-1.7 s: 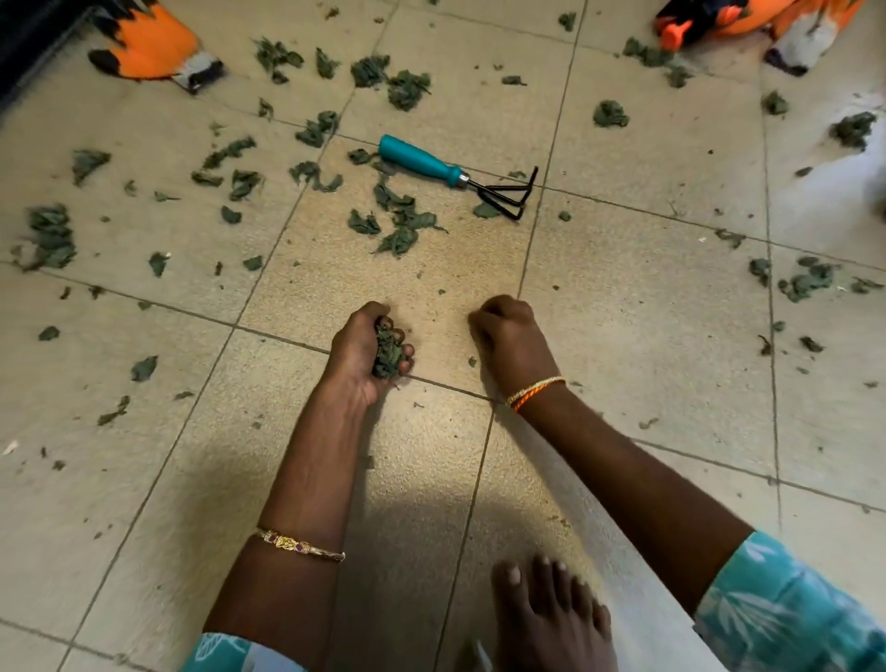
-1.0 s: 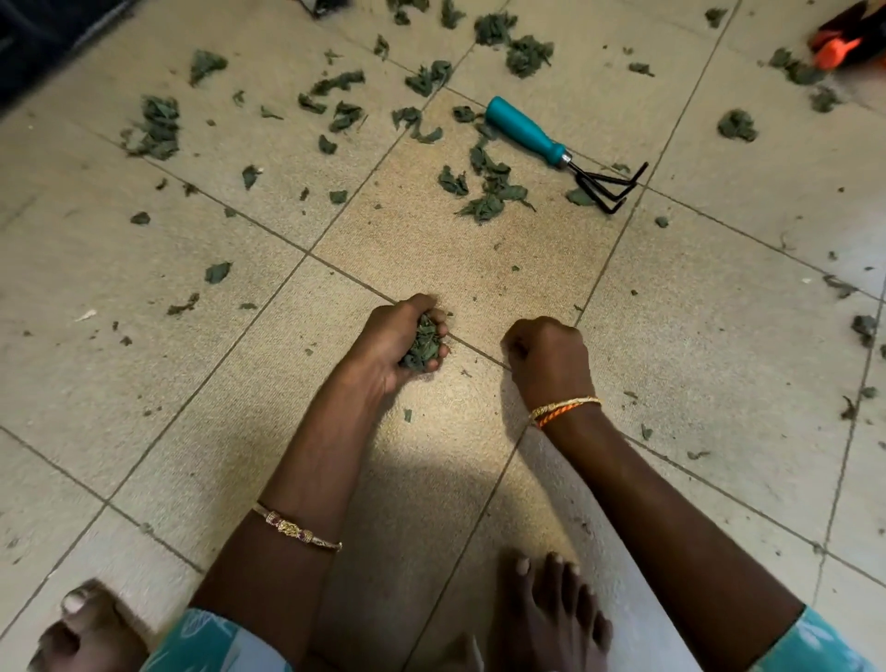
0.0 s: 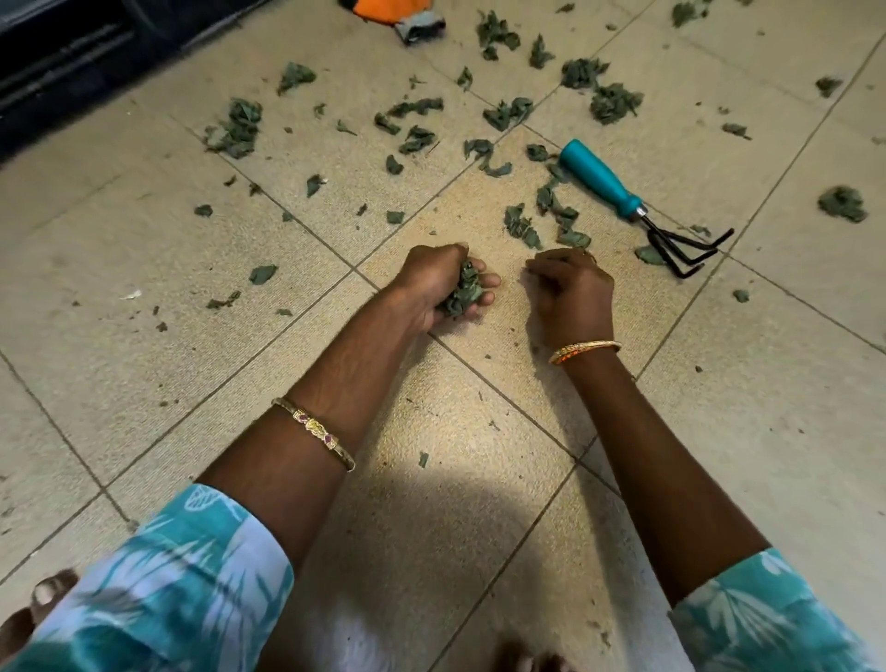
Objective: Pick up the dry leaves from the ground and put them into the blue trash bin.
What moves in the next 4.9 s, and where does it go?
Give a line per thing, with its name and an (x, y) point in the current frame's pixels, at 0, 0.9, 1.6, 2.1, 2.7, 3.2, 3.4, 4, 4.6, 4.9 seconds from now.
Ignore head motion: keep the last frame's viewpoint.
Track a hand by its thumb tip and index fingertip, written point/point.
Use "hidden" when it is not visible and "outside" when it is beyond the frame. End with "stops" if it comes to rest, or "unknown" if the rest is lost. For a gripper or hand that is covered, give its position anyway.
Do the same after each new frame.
large bunch of dry leaves: (464, 290) (456, 262) (492, 266) (477, 269) (526, 297) (546, 295) (545, 300) (577, 309) (653, 328) (656, 333)
left hand: (465, 251)/(483, 268) (477, 225)/(472, 243) (490, 232)/(502, 250) (483, 246)/(500, 252) (551, 259)/(556, 290) (560, 276)/(577, 289) (559, 282)/(574, 281) (643, 252)/(615, 296) (685, 304)/(687, 318) (681, 310)/(691, 325)
right hand: (539, 276)/(528, 263) (536, 262)/(517, 236) (587, 216)/(567, 192) (573, 236)/(574, 228) (559, 273)/(569, 256) (671, 268)/(672, 234) (639, 270)/(636, 248) (641, 280)/(655, 266) (731, 326)/(740, 287) (743, 326)/(733, 316)

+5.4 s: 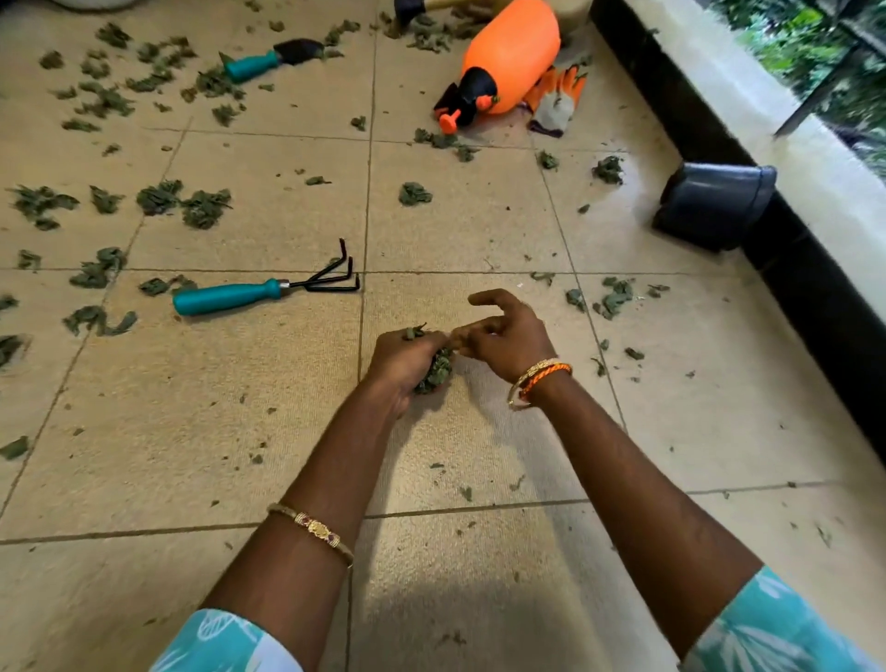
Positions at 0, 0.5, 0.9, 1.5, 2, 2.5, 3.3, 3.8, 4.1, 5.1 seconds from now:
large bunch of dry leaves: (435, 367) (446, 361) (468, 364) (501, 370) (538, 384) (518, 380) (532, 400) (553, 403) (527, 394) (512, 384)
left hand: (449, 333)/(447, 342) (458, 334)/(460, 341) (478, 336)/(483, 343) (517, 344)/(520, 351) (552, 364)/(557, 368) (538, 359)/(541, 363) (528, 368)/(555, 388) (555, 367)/(572, 385) (528, 356)/(544, 373) (514, 349)/(531, 365)
right hand: (471, 332)/(470, 305) (535, 296)/(532, 284) (585, 281)/(582, 269) (569, 340)/(562, 335) (567, 380)/(550, 343) (587, 368)/(609, 341) (624, 389)/(624, 375) (580, 369)/(576, 331) (632, 297)/(666, 279) (598, 360)/(591, 361)

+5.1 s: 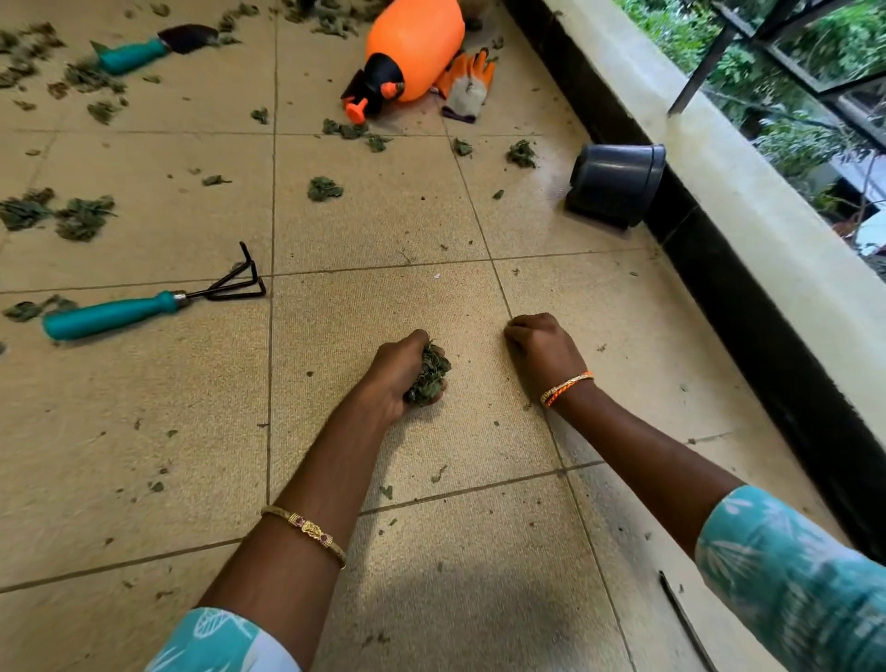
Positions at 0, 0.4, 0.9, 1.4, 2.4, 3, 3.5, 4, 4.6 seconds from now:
large bunch of dry leaves: (428, 374) (422, 377) (408, 374) (421, 378) outside hidden hidden hidden hidden
left hand: (428, 340)/(444, 353) (423, 341)/(440, 355) (407, 341)/(422, 351) (416, 346)/(434, 358) unknown
right hand: (517, 341)/(510, 342) (533, 262)/(529, 255) (529, 325)/(522, 315) (528, 348)/(516, 349) unknown

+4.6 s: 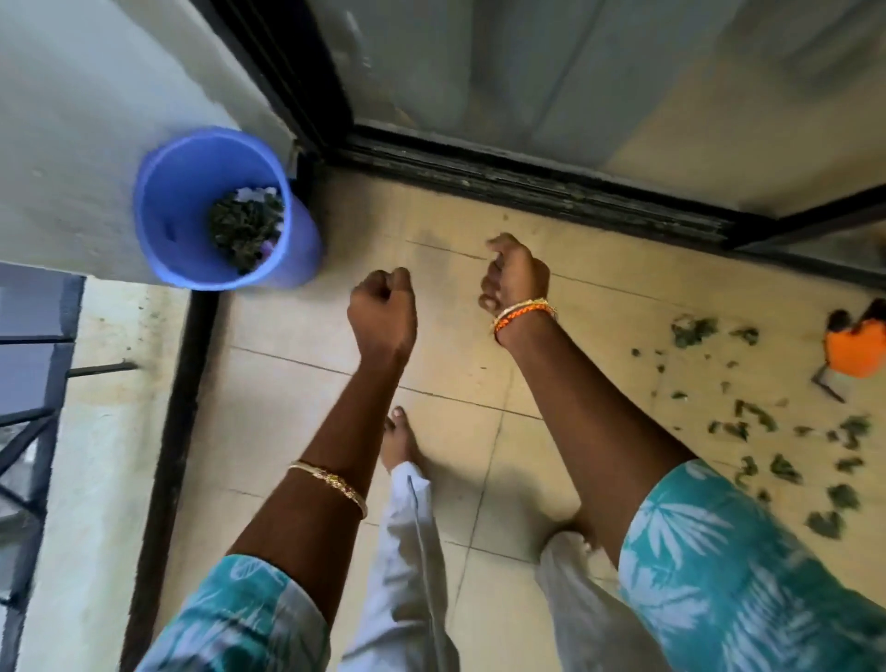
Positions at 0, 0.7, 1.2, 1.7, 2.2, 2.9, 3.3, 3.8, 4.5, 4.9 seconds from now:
clump of dry green leaves: (692, 330) (692, 330) (692, 330) (683, 327) (674, 324) (643, 307) (636, 316) (598, 314) (598, 338) (613, 350)
left hand: (399, 275)/(396, 303) (697, 397)/(698, 405) (661, 336)/(659, 340) (697, 319)/(689, 328) (693, 325)/(689, 339) (672, 309)/(664, 324) (658, 315)/(652, 330) (628, 311)/(620, 325) (630, 337)/(617, 352) (645, 353)/(638, 375)
right hand: (483, 251)/(497, 263) (757, 412)/(759, 410) (680, 345)/(708, 323) (703, 355)/(700, 342) (711, 347)/(715, 334) (714, 345)/(722, 334) (696, 335)/(696, 327) (624, 363)/(628, 350) (647, 397)/(645, 384) (665, 393)/(668, 389)

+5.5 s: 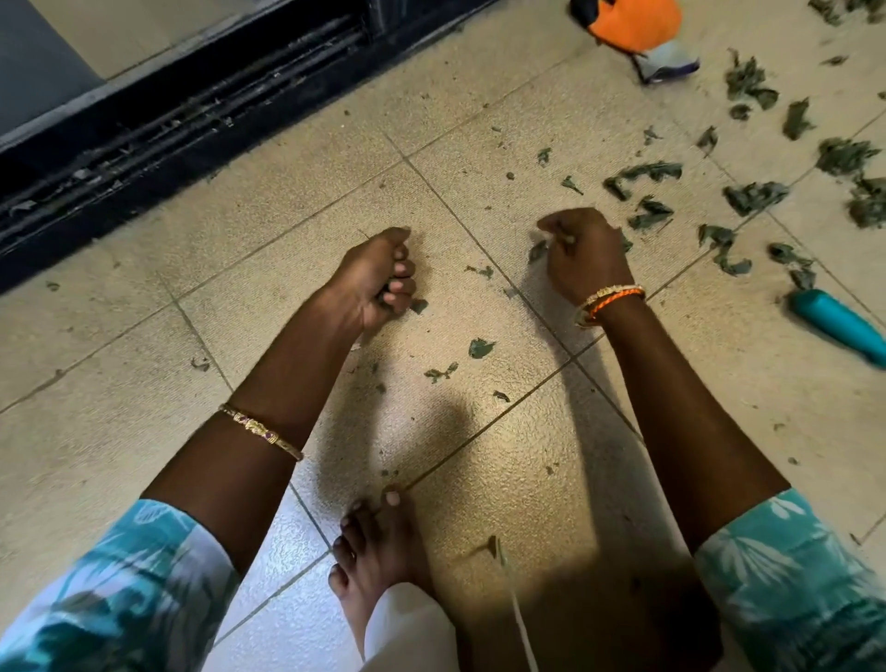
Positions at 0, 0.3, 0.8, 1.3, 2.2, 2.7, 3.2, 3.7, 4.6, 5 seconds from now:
clump of dry green leaves: (386, 287) (351, 280) (345, 314) (389, 324) (300, 365) (389, 326) (441, 292) (471, 272) (531, 258) (545, 261)
left hand: (409, 235)/(392, 254) (376, 240)/(349, 255) (364, 275)/(356, 292) (400, 280)/(402, 309) (317, 319)/(307, 345) (393, 299)/(410, 309) (466, 255)/(457, 270) (505, 238)/(496, 250) (547, 215)/(551, 249) (576, 222)/(590, 258)
right hand: (554, 245)/(538, 235) (447, 302)/(462, 273) (421, 316)/(402, 322) (407, 295)/(395, 270) (385, 379)/(374, 383) (397, 309)/(390, 303) (536, 264)/(529, 251) (525, 291)/(518, 292) (582, 287)/(568, 280) (606, 243)/(624, 226)

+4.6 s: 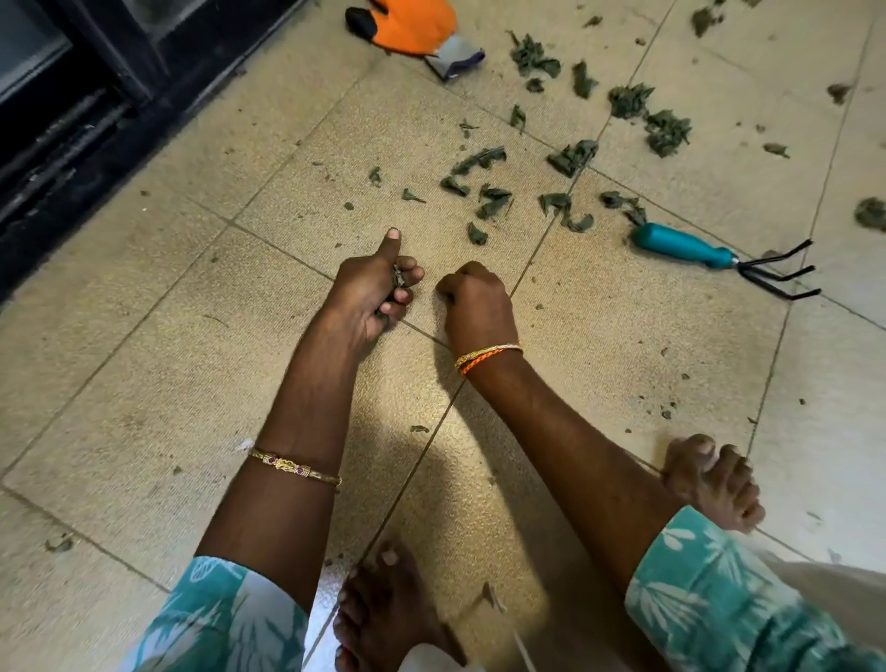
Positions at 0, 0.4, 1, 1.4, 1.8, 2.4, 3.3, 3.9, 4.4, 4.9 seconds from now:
clump of dry green leaves: (396, 281) (410, 280) (368, 276) (398, 277) (420, 267) (366, 282) (373, 282) (312, 271) (290, 268) (345, 259)
left hand: (395, 235)/(410, 267) (424, 233)/(450, 263) (394, 228)/(378, 238) (408, 223)/(426, 253) (420, 231)/(448, 236) (377, 234)/(363, 246) (348, 223)/(391, 243) (310, 227)/(304, 237) (293, 224)/(286, 234) (351, 222)/(356, 233)
right hand: (456, 290)/(442, 287) (457, 245)/(466, 225) (449, 257)/(457, 214) (482, 248)/(469, 241) (437, 245)/(419, 228) (417, 204)/(445, 160) (383, 248)/(358, 247) (456, 129)/(473, 104) (339, 230)/(337, 214) (435, 227)/(423, 232)

